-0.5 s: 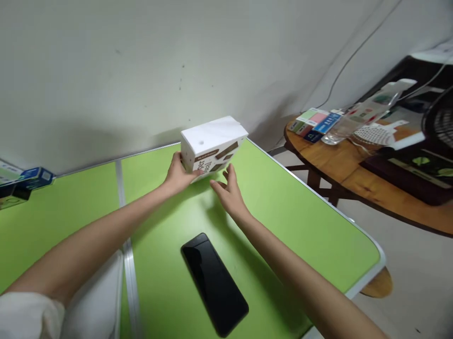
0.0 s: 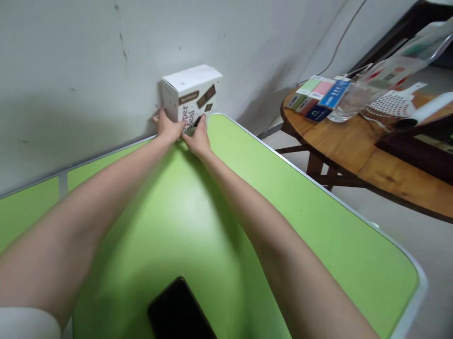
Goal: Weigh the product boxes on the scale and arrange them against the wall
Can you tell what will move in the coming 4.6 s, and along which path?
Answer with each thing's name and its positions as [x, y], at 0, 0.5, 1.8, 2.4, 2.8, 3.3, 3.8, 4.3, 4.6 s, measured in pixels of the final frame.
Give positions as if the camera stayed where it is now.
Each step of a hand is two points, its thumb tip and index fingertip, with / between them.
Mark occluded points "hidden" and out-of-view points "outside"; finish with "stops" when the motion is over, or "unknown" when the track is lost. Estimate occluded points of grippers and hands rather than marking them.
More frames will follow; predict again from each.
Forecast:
white Super Meal box: [191, 97] [192, 102] hidden [188, 110] stops
green tub with lid: hidden hidden outside outside outside outside outside [146, 173] [216, 142]
left hand: [184, 126]/[168, 111] [181, 146]/[176, 130] outside outside unknown
right hand: [179, 133]/[204, 114] [180, 140]/[196, 121] outside unknown

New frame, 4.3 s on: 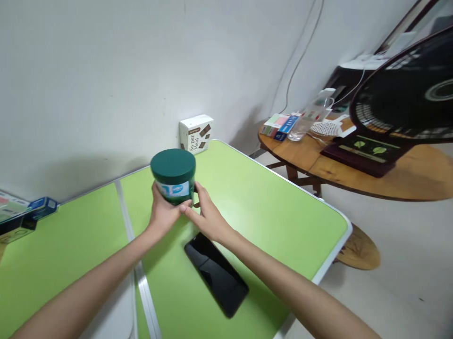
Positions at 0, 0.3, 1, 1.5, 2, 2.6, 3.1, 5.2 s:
green tub with lid: [174, 176] [218, 156] [218, 139] [216, 143] stops
purple tissue pack: outside outside outside outside outside outside outside [231, 167]
left hand: [191, 199]/[166, 178] [220, 175]/[202, 158] [214, 169]/[209, 149] [208, 179]/[205, 159] [141, 291]/[164, 264] outside outside [243, 192]/[220, 171]
right hand: [180, 204]/[189, 179] [209, 169]/[219, 159] [216, 151]/[220, 141] [209, 172]/[207, 166] [142, 311]/[130, 293] outside outside [243, 163]/[242, 162]

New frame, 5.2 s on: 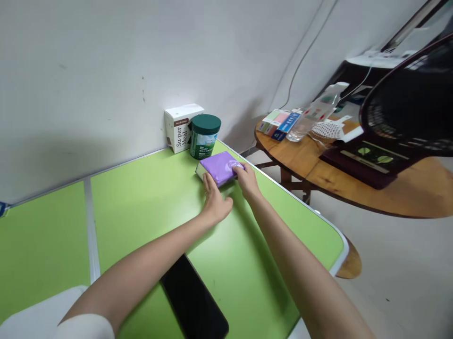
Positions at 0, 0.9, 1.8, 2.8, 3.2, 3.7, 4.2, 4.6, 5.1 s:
flat yellow snack box: outside outside outside outside outside [8, 325] [16, 300] [151, 183] [171, 155]
left hand: [230, 201]/[206, 174] [201, 210]/[190, 180] outside outside outside unknown
right hand: [233, 165]/[233, 164] [197, 192]/[192, 186] outside outside outside/[22, 313] outside/[65, 311] outside/[97, 274] [169, 216]/[175, 183] [170, 180]/[178, 156]

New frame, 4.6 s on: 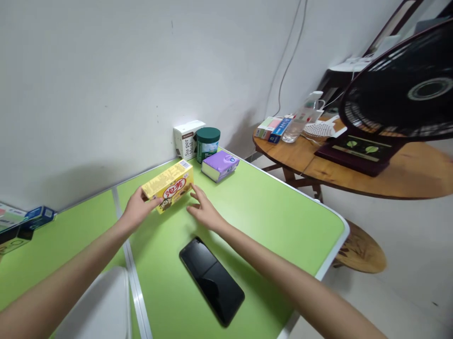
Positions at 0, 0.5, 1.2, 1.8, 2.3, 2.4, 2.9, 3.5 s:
flat yellow snack box: [169, 186] [182, 164] [189, 162] stops
left hand: [165, 199]/[156, 188] [181, 169]/[173, 161] [171, 201]/[173, 185] outside/[89, 303] outside outside outside outside
right hand: [187, 209]/[189, 183] [184, 183]/[189, 163] [178, 205]/[169, 198] outside outside outside outside outside

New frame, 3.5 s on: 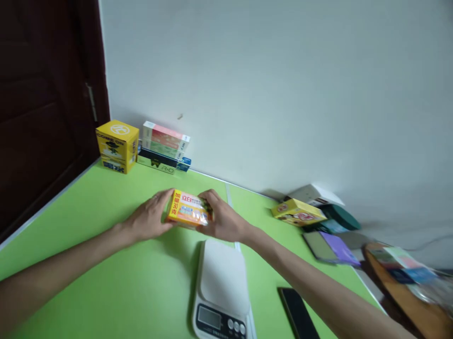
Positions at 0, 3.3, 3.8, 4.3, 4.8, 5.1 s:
small orange soap pack: [190, 209] [309, 222] [302, 224] stops
left hand: [173, 219]/[176, 190] [314, 238]/[291, 206] [282, 275]/[292, 275] [162, 199]/[169, 189] [116, 160]/[100, 140] [121, 175]/[108, 153]

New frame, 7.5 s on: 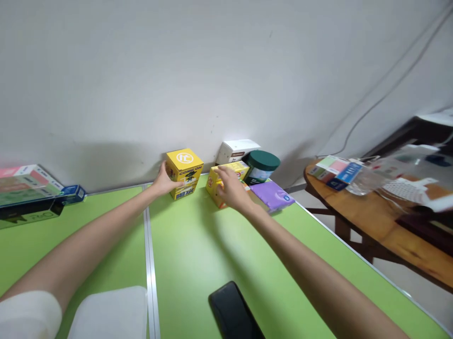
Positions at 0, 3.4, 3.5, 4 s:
yellow cube box: [184, 173] [211, 163] stops
left hand: [185, 184]/[170, 162] outside/[133, 310] [75, 330]/[110, 282] outside
right hand: [221, 186]/[212, 169] outside outside/[63, 324] [19, 202]/[33, 184]

